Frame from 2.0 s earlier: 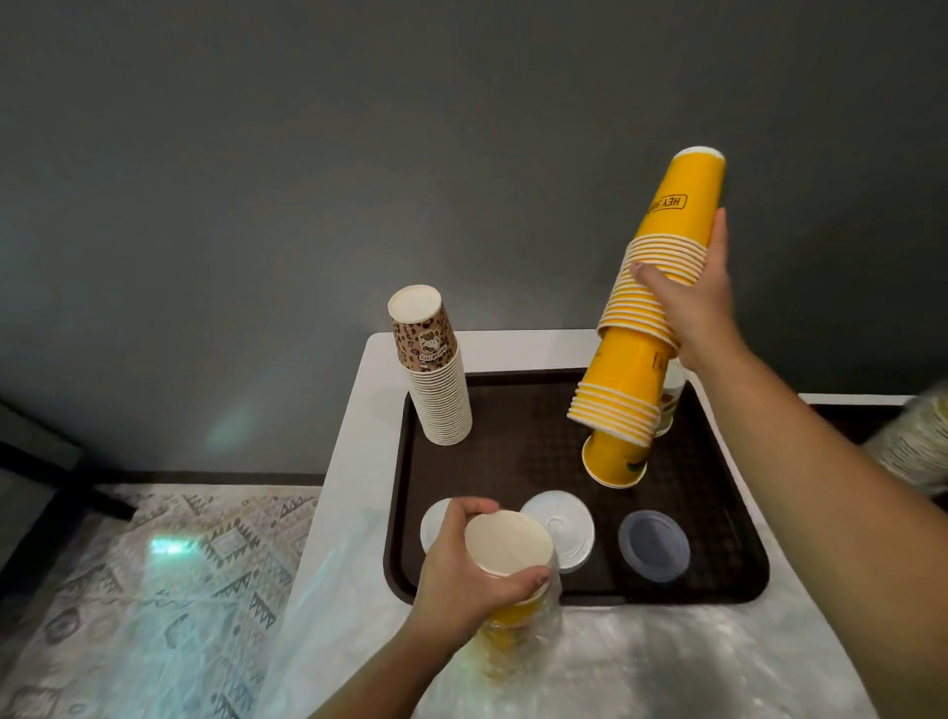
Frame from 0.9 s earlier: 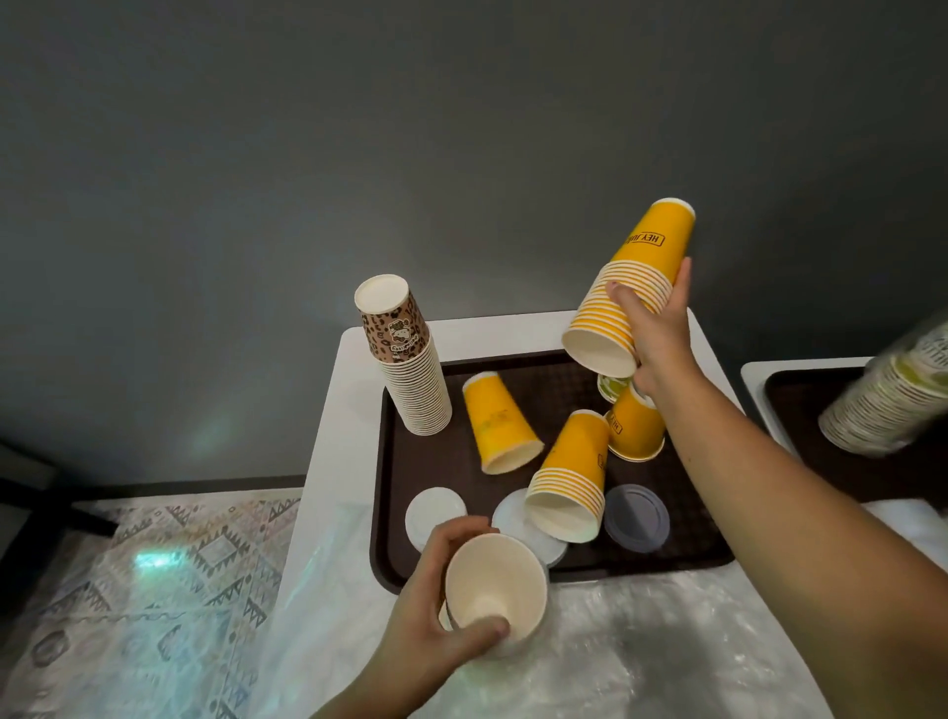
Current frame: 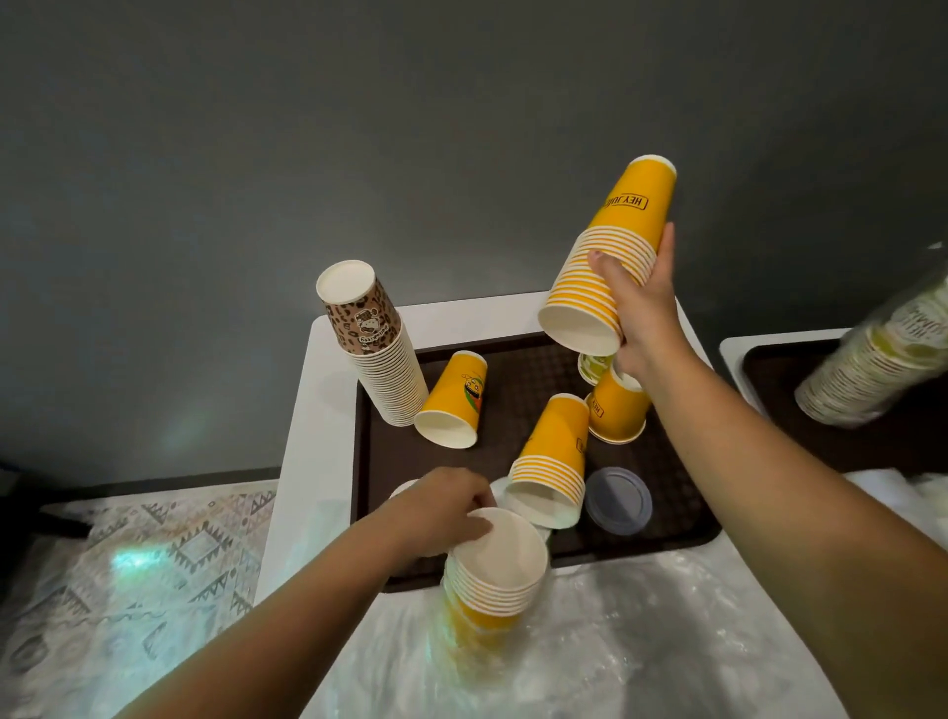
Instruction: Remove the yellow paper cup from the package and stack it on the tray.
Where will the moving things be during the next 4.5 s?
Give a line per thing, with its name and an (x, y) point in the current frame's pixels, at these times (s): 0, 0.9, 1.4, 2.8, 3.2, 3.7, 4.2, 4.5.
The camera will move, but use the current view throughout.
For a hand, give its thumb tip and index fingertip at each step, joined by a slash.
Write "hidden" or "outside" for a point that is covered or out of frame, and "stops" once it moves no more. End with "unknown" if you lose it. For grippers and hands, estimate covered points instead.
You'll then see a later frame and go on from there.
tall stack of yellow paper cups: (610, 255) (619, 293) (646, 276) (625, 272) (634, 275) (700, 253) (775, 272) (819, 267)
single yellow paper cup: (453, 400) (453, 400) (453, 400) (453, 400) (495, 383) (692, 358) (734, 326) (725, 315)
few nested yellow paper cups: (496, 563) (481, 596) stops
clear plastic sleeve for yellow cups: (486, 630) (502, 646) stops
left hand: (491, 516)/(493, 505) (491, 474)/(489, 482) (508, 431)/(528, 396) (521, 378)/(499, 309) (466, 400)/(502, 349) (564, 354)/(602, 299) (609, 328)/(637, 280) (650, 307)/(641, 289)
right hand: (593, 252)/(667, 230) (610, 274)/(677, 263) (639, 257)/(697, 258) (653, 227)/(641, 248) (660, 230)/(661, 257) (718, 228)/(715, 258) (783, 259)/(809, 288) (789, 256)/(856, 281)

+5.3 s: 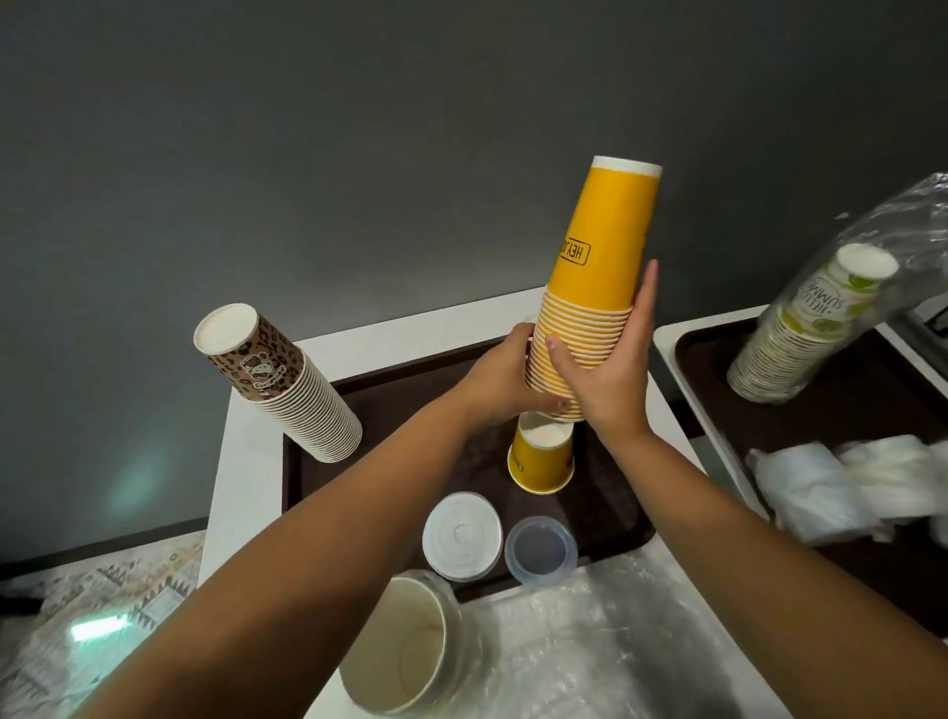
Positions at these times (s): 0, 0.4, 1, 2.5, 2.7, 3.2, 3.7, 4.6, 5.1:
tall stack of yellow paper cups: (595, 291) (574, 291) (462, 369) (231, 469) stops
few nested yellow paper cups: (398, 643) (398, 643) (398, 643) (378, 665) (379, 648) (342, 606) (327, 528) (345, 263) (373, 327)
few nested yellow paper cups: hidden hidden hidden hidden hidden (388, 676) (352, 629) (353, 576) (361, 571)
clear plastic sleeve for yellow cups: (456, 667) (456, 667) (456, 667) (448, 682) (451, 679) (443, 658) (392, 650) (401, 606) (403, 613)
left hand: (570, 402)/(548, 329) (554, 408)/(530, 326) (485, 443)/(459, 364) outside/(373, 548) (446, 690)/(396, 570) (407, 624)/(381, 531) (385, 569)/(362, 502) (374, 475)/(338, 447) (377, 494)/(351, 453)
right hand: (548, 328)/(644, 269) (526, 335)/(626, 276) (455, 415)/(515, 337) (424, 577)/(414, 533) (419, 713)/(352, 600) (337, 592)/(331, 512) (405, 504)/(348, 437) (370, 320)/(400, 255) (389, 378)/(425, 298)

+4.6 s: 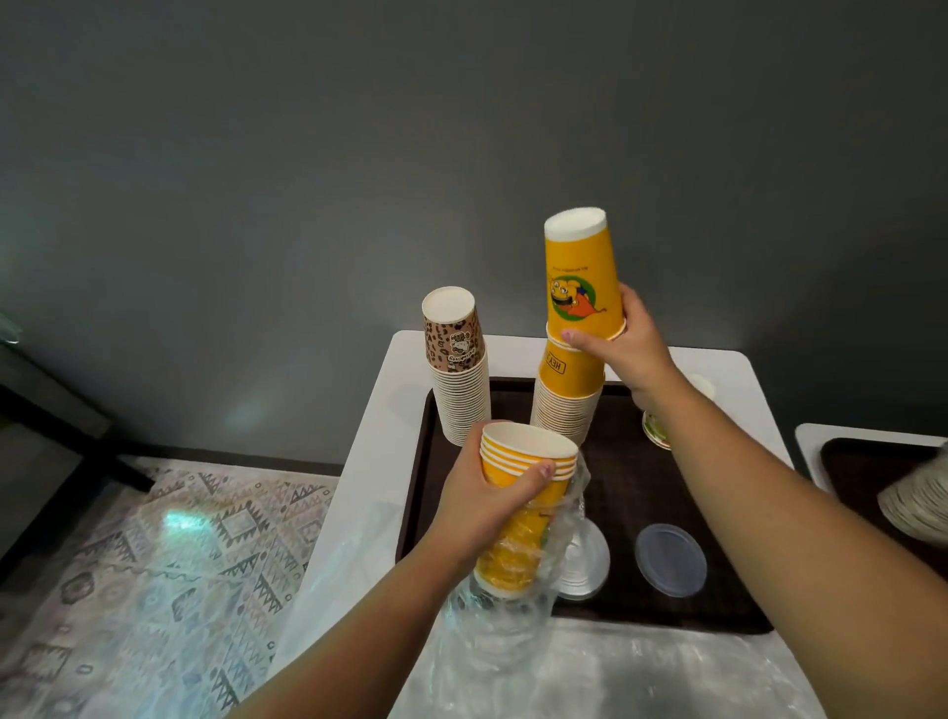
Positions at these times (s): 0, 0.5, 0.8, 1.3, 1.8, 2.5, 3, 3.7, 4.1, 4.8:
few nested yellow paper cups: (582, 277) (578, 336) (580, 346) (580, 346) (580, 346) (580, 346) hidden hidden hidden hidden
few nested yellow paper cups: (524, 467) (523, 464) (533, 478) (563, 466) (583, 455) (588, 263) (581, 328) (571, 331) stops
few nested yellow paper cups: (515, 541) (517, 539) (516, 545) (525, 543) (528, 540) (533, 493) (523, 493) (550, 459) (562, 443) (611, 263)
clear plastic sleeve for yellow cups: (511, 593) (508, 597) (499, 604) (506, 607) (504, 607) (520, 585) (513, 583) (514, 581) (510, 578) (513, 544)
left hand: (561, 461)/(520, 428) (557, 478)/(519, 439) (580, 505)/(529, 445) (590, 509)/(547, 454) (586, 510)/(544, 455) (581, 465)/(533, 423) (566, 463)/(523, 425) (587, 505)/(550, 444) (582, 486)/(549, 440) (523, 437)/(527, 420)
right hand: (561, 331)/(597, 283) (551, 386)/(598, 326) (534, 417)/(535, 360) (550, 458)/(525, 399) (624, 463)/(559, 389) (569, 318)/(607, 271) (551, 377)/(598, 327) (532, 434)/(512, 388) (599, 447)/(529, 394) (568, 320)/(608, 266)

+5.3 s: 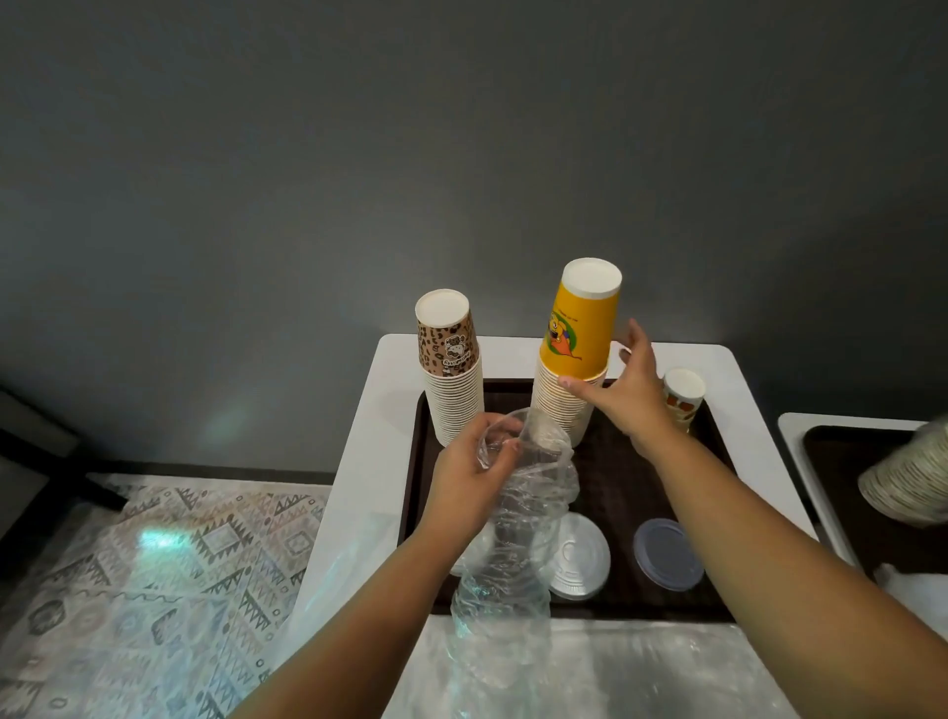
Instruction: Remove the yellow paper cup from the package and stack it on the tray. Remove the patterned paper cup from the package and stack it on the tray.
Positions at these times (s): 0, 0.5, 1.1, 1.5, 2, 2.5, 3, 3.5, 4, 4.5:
clear plastic sleeve for yellow cups: (511, 549) (523, 564) (590, 558) (584, 611) (606, 639) (564, 650) (559, 633) (588, 645) stops
left hand: (516, 439)/(521, 428) (577, 451)/(556, 412) (448, 626)/(459, 564) (445, 666)/(461, 580) outside/(512, 648) outside/(484, 660) outside/(433, 644) (439, 699)/(438, 648) (806, 558)/(782, 489) outside
right hand: (559, 376)/(622, 326) (543, 484)/(555, 407) (760, 562)/(777, 549) (752, 681)/(800, 645) outside/(513, 642) (618, 693)/(632, 636) (658, 690)/(676, 634) (717, 661)/(725, 630) (939, 540)/outside outside

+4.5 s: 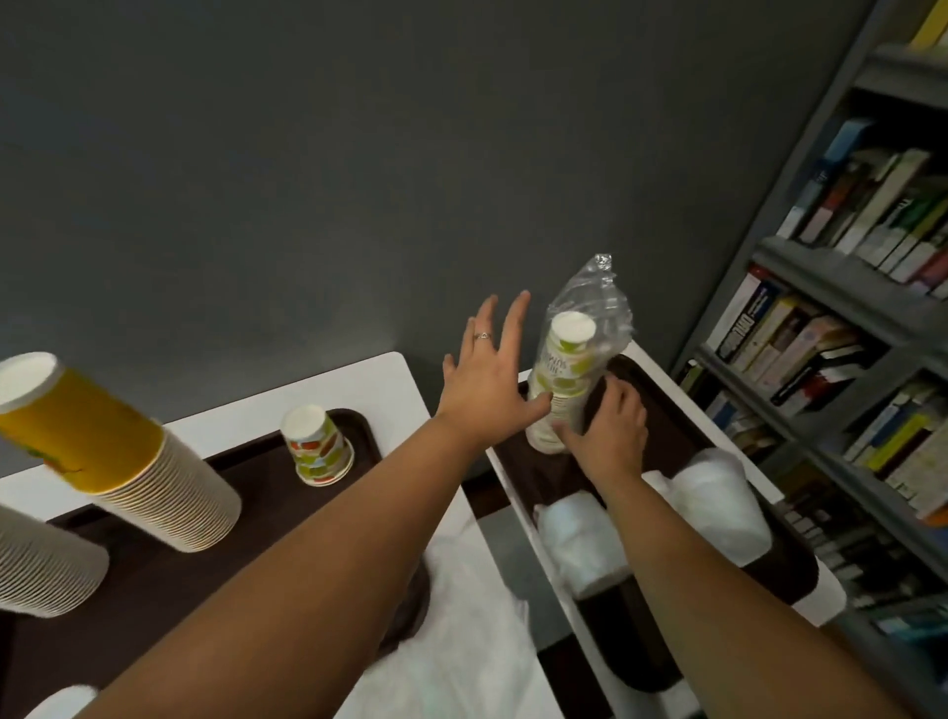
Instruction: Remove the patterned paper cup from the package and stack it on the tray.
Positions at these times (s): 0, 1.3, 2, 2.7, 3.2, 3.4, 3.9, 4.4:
stack of green patterned paper cups: (561, 379) (437, 403) (169, 643) outside (221, 709) (235, 700) (235, 713) outside
clear plastic sleeve for patterned cups: (579, 338) (394, 389) (151, 686) outside outside outside outside outside
left hand: (554, 394)/(525, 290) (375, 441)/(327, 384) outside/(195, 663) outside/(134, 689) outside/(219, 715) outside outside/(76, 651) outside
right hand: (554, 422)/(610, 374) (518, 350)/(488, 352) outside/(106, 491) outside/(67, 692) outside/(213, 685) outside/(221, 700) outside outside/(169, 681)

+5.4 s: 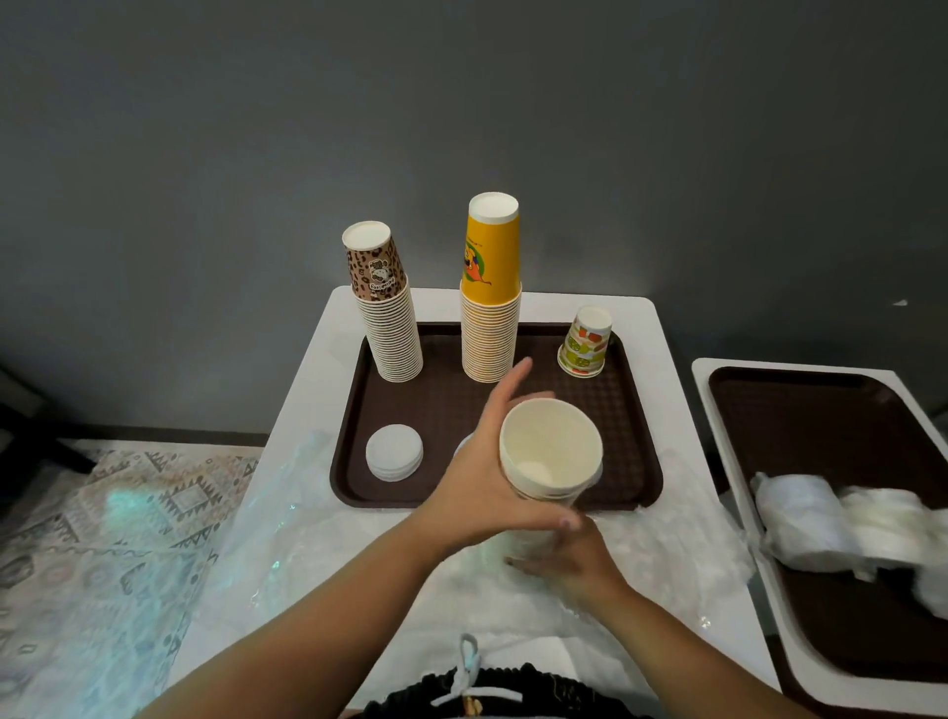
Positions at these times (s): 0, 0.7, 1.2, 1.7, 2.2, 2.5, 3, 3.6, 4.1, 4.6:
stack of green patterned paper cups: (545, 477) (545, 471) (549, 444) (545, 430) (548, 421) (549, 428) (542, 447) (545, 443) (550, 435) (546, 433)
clear plastic sleeve for patterned cups: (527, 546) (536, 533) (544, 511) (546, 488) (548, 478) (548, 487) (543, 506) (545, 498) (550, 488) (548, 489)
few nested green patterned paper cups: hidden (573, 393) (635, 330) (616, 268) (591, 314) (603, 290) stops
few nested green patterned paper cups: hidden hidden hidden hidden hidden hidden (539, 406) (594, 371) (604, 288) (581, 335)
left hand: (586, 522)/(535, 371) (590, 455)/(556, 378) (591, 434)/(552, 375) (579, 433)/(545, 369) (583, 419)/(548, 361) (591, 434)/(543, 358) (582, 449)/(542, 388) (584, 436)/(543, 381) stops
right hand: (501, 569)/(515, 498) (530, 439)/(509, 365) (632, 415)/(584, 351) (581, 314)/(608, 282) (576, 332)/(585, 294) (552, 307)/(555, 280) (522, 442)/(502, 371) (620, 414)/(570, 350) (575, 305)/(604, 272) (576, 317)/(581, 287)

